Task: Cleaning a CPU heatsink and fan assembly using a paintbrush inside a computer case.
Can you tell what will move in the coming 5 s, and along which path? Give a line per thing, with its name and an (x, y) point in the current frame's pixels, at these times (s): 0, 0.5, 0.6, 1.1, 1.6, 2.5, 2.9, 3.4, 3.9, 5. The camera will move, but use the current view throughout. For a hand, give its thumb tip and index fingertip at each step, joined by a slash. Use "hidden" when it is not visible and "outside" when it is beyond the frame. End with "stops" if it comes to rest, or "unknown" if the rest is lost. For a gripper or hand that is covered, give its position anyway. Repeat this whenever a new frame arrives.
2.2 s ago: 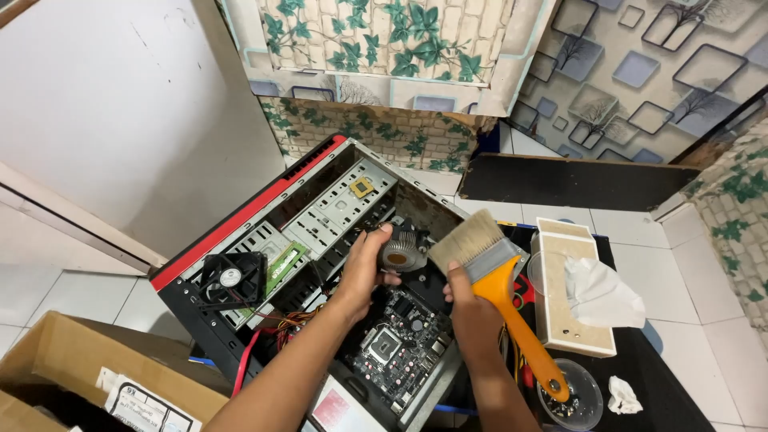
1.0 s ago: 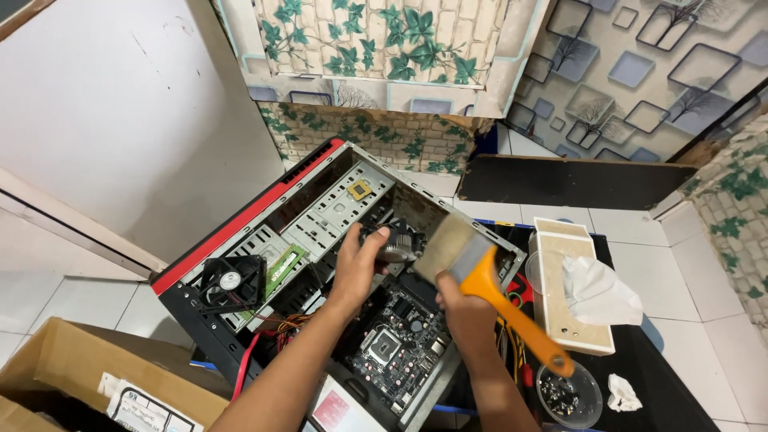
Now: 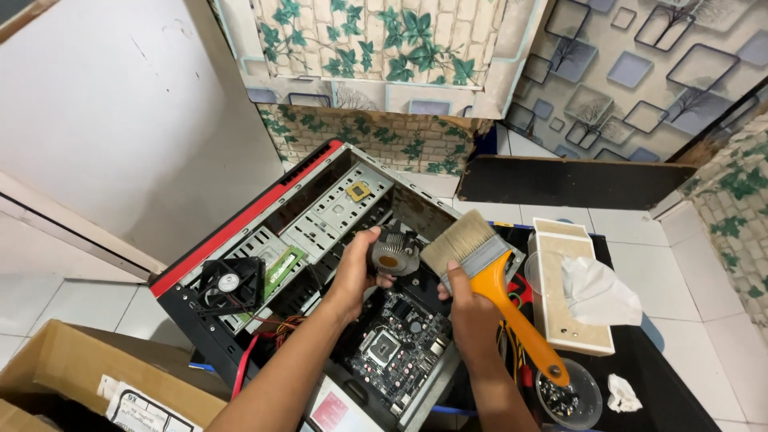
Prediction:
right hand: (455, 269)/(439, 288) (452, 276)/(451, 279) (460, 271)/(445, 288) (455, 270)/(447, 280) (454, 267)/(462, 261) (446, 270)/(457, 253) (453, 265)/(464, 254) (453, 270)/(445, 276) stops

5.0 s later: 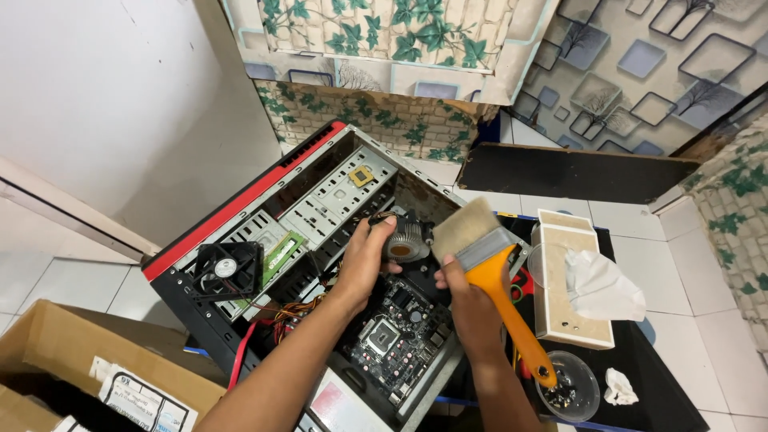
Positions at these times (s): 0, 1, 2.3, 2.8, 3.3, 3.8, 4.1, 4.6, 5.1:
orange-handled paintbrush: (491, 272) (487, 274) (495, 275) (482, 275) (468, 280) (465, 280) (463, 284) (476, 291) (483, 291)
left hand: (388, 221)/(397, 227) (378, 205)/(387, 222) (393, 213)/(386, 230) (390, 209)/(390, 229) (390, 212)/(392, 232) (395, 218)/(384, 236) (392, 217)/(380, 236) (391, 217)/(388, 235) (389, 215)/(378, 234)
right hand: (454, 258)/(447, 262) (453, 261)/(448, 267) (461, 258)/(447, 270) (449, 266)/(455, 261) (438, 264)/(453, 265) (433, 263)/(449, 265) (434, 259)/(451, 262) (443, 257)/(468, 259) (449, 266)/(474, 261)

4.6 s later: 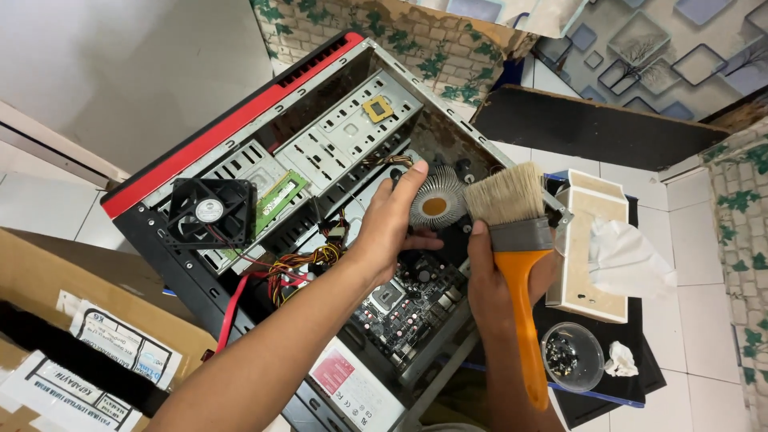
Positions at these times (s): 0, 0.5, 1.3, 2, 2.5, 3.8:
orange-handled paintbrush: (517, 260) (523, 260) (519, 250) (523, 251) (535, 256) (535, 258)
left hand: (425, 160)/(408, 181) (422, 158)/(395, 179) (418, 157)/(410, 173) (413, 154)/(408, 169) (410, 153)/(412, 166) (406, 153)/(418, 174)
right hand: (482, 216)/(512, 222) (485, 227)/(516, 223) (463, 228)/(496, 214) (483, 231)/(485, 237) (491, 233)/(504, 228) (484, 226)/(475, 235)

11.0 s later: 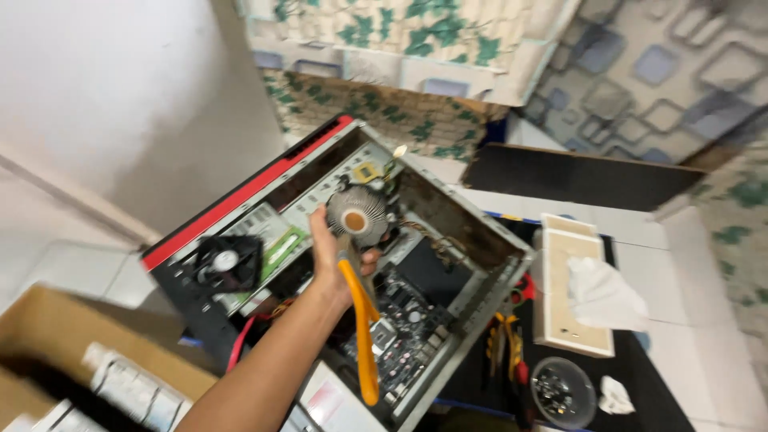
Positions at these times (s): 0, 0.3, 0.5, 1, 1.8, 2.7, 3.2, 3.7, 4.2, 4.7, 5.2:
round CPU heatsink and fan assembly: (358, 216) (389, 226) (398, 229) (396, 225) (408, 232) (396, 227) (401, 233) (400, 232) (402, 231) (402, 237) (403, 241)
orange-handled paintbrush: (354, 283) (377, 290) (385, 288) (498, 254) (502, 245) (475, 248) (505, 249) (504, 249) (510, 250) (504, 260) (501, 266)
left hand: (319, 198)/(369, 217) (354, 211)/(397, 226) (361, 213)/(406, 228) (363, 219)/(385, 222) (393, 214)/(376, 217) (373, 206)/(388, 222) (380, 208)/(393, 232) (379, 207)/(391, 230) (374, 209)/(404, 227) (377, 210)/(403, 236) (378, 213)/(400, 237)

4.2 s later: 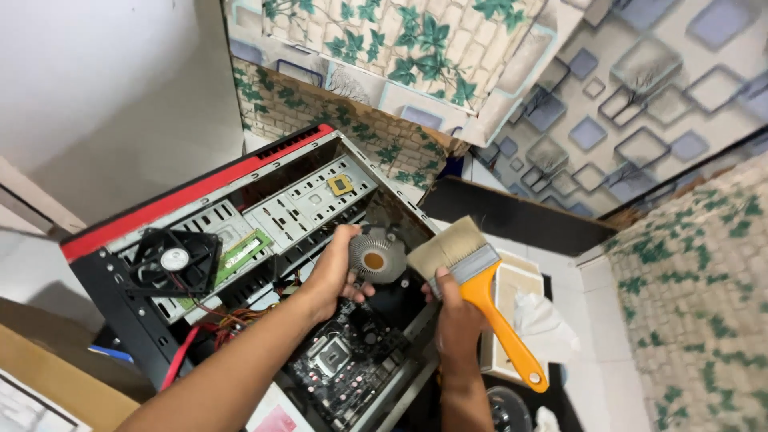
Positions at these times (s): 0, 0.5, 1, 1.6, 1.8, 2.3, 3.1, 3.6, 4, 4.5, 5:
orange-handled paintbrush: (479, 288) (475, 298) (474, 304) (461, 295) (459, 298) (456, 293) (469, 300) (469, 300) (473, 302) (483, 310) (462, 298)
left hand: (354, 228)/(378, 251) (353, 229)/(372, 259) (353, 232)/(370, 259) (351, 230)/(367, 255) (350, 228)/(364, 251) (356, 231)/(362, 246) (343, 226)/(366, 256) stops
right hand: (447, 274)/(439, 275) (440, 276)/(443, 280) (438, 279)/(436, 290) (428, 266)/(426, 286) (419, 280)/(422, 296) (418, 284)/(420, 300) (435, 281)/(441, 274) (436, 282)/(443, 274) (441, 279)/(445, 278) (460, 277)/(438, 287) (430, 283)/(452, 268)

